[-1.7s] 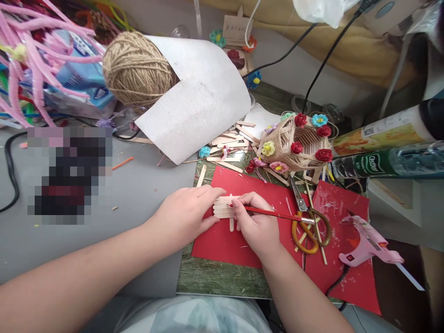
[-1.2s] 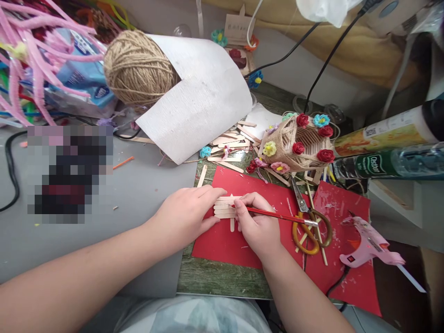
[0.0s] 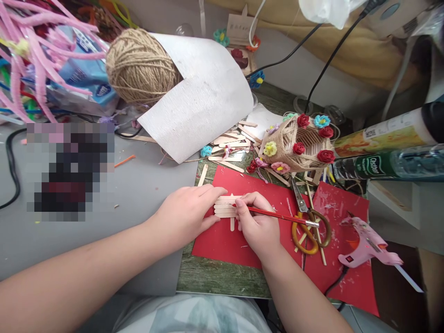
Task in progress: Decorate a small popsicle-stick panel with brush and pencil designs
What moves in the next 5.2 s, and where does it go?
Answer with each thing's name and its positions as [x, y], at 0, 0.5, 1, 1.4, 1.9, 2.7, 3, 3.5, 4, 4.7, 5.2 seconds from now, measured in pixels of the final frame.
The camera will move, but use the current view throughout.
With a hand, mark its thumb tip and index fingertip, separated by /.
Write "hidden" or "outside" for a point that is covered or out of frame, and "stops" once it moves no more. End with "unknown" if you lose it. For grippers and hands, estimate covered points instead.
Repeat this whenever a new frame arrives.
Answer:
red pencil: [275, 215] [274, 215] [275, 214] [274, 214] [274, 214] [277, 211] [297, 208] [362, 259] [280, 215] [278, 210] [282, 218]
right hand: [238, 201]/[240, 212] [236, 200]/[239, 210] [237, 200]/[241, 211] [237, 199]/[239, 211] [237, 200]/[240, 212] [244, 199]/[246, 209] [267, 191]/[263, 195] [287, 223]/[288, 221] [243, 203]/[245, 207] [239, 204]/[244, 211] [239, 204]/[246, 213]

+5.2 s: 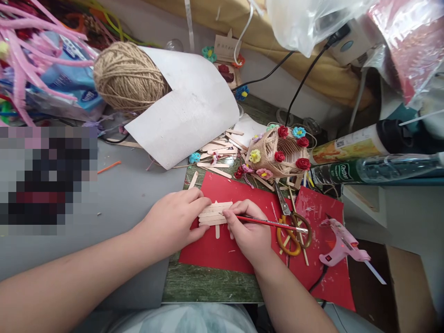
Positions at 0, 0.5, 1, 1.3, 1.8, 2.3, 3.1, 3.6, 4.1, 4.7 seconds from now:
red pencil: [265, 222] [264, 221] [257, 219] stops
right hand: [225, 209]/[233, 218] [225, 211]/[229, 215] [223, 209]/[226, 217] stops

